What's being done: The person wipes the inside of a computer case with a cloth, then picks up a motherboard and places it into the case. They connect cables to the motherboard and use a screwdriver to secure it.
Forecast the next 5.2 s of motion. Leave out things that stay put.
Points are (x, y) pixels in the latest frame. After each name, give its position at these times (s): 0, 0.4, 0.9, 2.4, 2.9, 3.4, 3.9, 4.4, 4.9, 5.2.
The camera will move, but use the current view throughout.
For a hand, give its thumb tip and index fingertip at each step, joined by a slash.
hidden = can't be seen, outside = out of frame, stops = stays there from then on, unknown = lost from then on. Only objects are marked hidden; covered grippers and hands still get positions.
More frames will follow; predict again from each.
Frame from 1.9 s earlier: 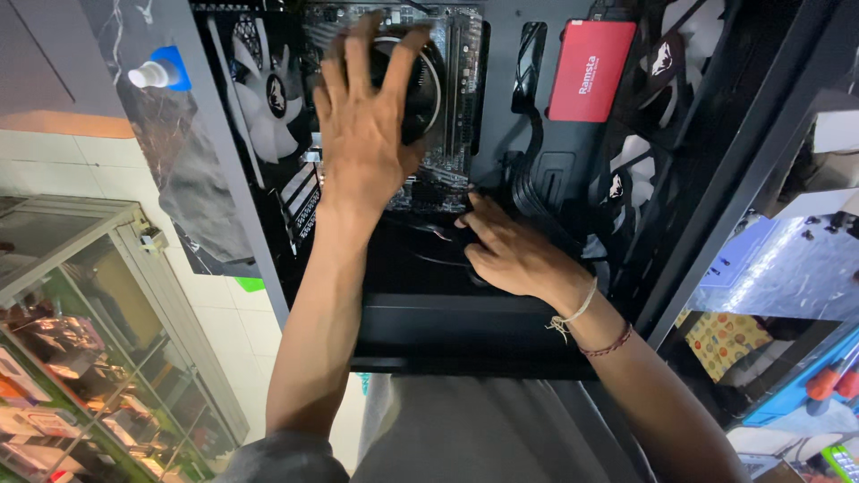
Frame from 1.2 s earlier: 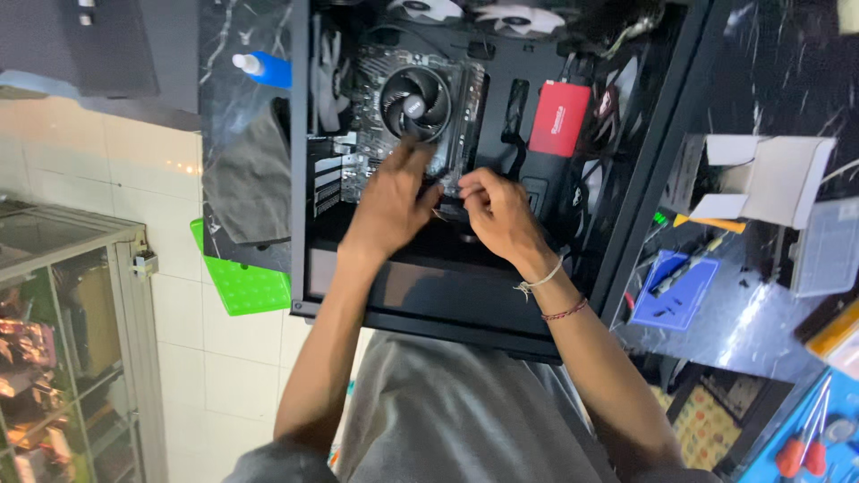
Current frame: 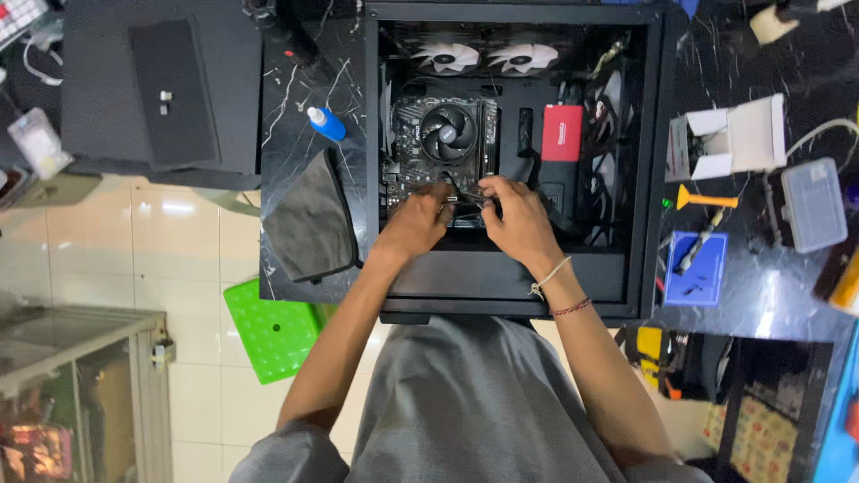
white and black precision screwdriver: (699, 243) (699, 243) (699, 243) (699, 243) (699, 243) (730, 244) (725, 297) (707, 321) (703, 325) (699, 319)
left hand: (455, 214)/(452, 206) (457, 216)/(457, 207) (453, 223)/(456, 202) (730, 260)/(729, 267) (741, 280)/(729, 272) (736, 294)/(737, 276) (701, 310)/(711, 293) (713, 312)/(723, 300) (713, 317)/(732, 302) (710, 312)/(730, 300)
right hand: (488, 207)/(482, 191) (481, 203)/(483, 187) (494, 178)/(491, 214) (740, 257)/(785, 235) (768, 265)/(771, 250) (755, 252)/(742, 248) (751, 314)/(743, 304) (721, 333)/(732, 321) (713, 333)/(731, 324) (711, 335)/(728, 322)

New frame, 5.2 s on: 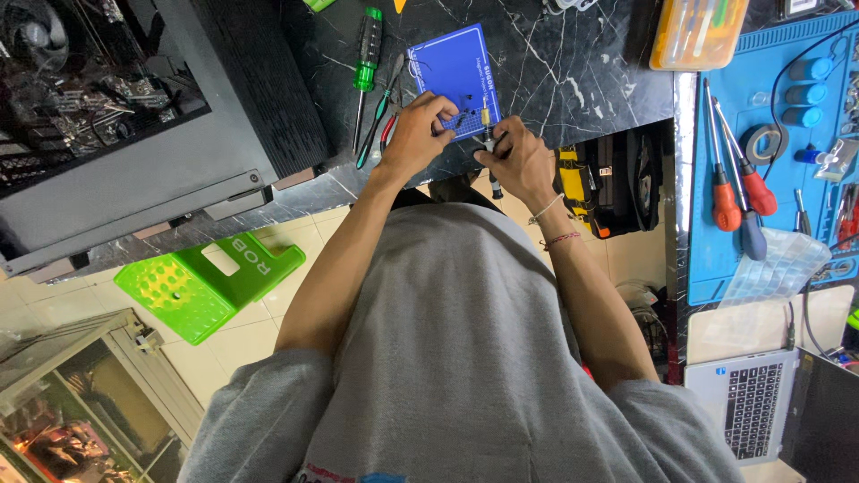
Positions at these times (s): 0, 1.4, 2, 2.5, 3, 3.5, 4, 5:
white and black precision screwdriver: (490, 148) (494, 148) (486, 148) (491, 148) (493, 149) (478, 136) (389, 107) (66, 123)
small black screws: (464, 115) (464, 115) (469, 117) (461, 115) (458, 116) (462, 114) (328, 64) outside
left hand: (458, 137)/(465, 112) (463, 136)/(464, 113) (469, 126)/(477, 112) (461, 121)/(470, 110) (464, 121)/(464, 105) (464, 135)/(457, 96) (339, 85)/(321, 50) outside
right hand: (482, 164)/(496, 141) (489, 166)/(502, 144) (478, 160)/(486, 142) (479, 160)/(491, 143) (483, 157)/(494, 143) (466, 158)/(475, 137) (364, 143)/(372, 104) outside

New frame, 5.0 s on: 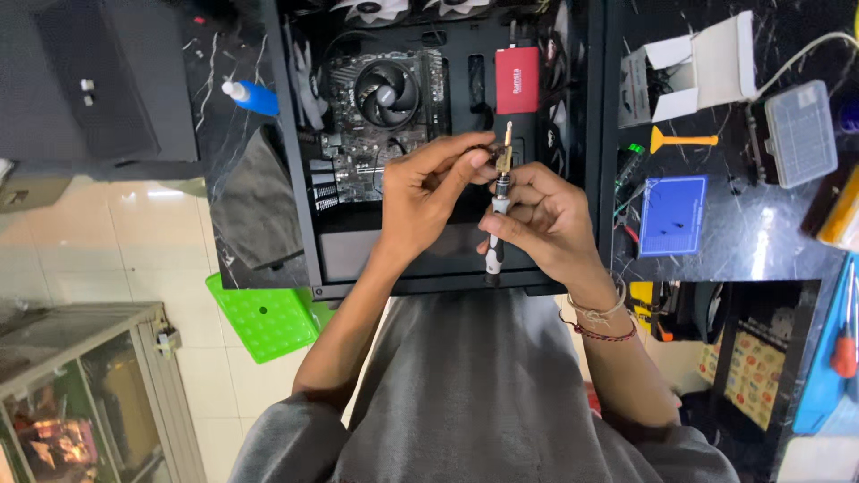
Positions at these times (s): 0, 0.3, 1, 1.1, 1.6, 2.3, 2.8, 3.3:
white and black precision screwdriver: (501, 201) (526, 208) (577, 229) (573, 231) (536, 214) (537, 203) (538, 208) (521, 211)
small black screws: (493, 148) (529, 158) (567, 186) (561, 189) (529, 181) (527, 172) (526, 166) (509, 173)
left hand: (483, 159)/(490, 140) (525, 171)/(532, 152) (564, 193)/(576, 184) (557, 195)/(568, 182) (526, 193)/(534, 178) (531, 178)/(545, 159) (455, 165)/(467, 158) (446, 160)/(461, 131)
right hand: (485, 229)/(491, 195) (510, 228)/(518, 198) (568, 257)/(564, 228) (567, 258)/(560, 229) (532, 241)/(521, 211) (531, 234)/(521, 201) (538, 238)/(524, 209) (518, 240)/(508, 210)

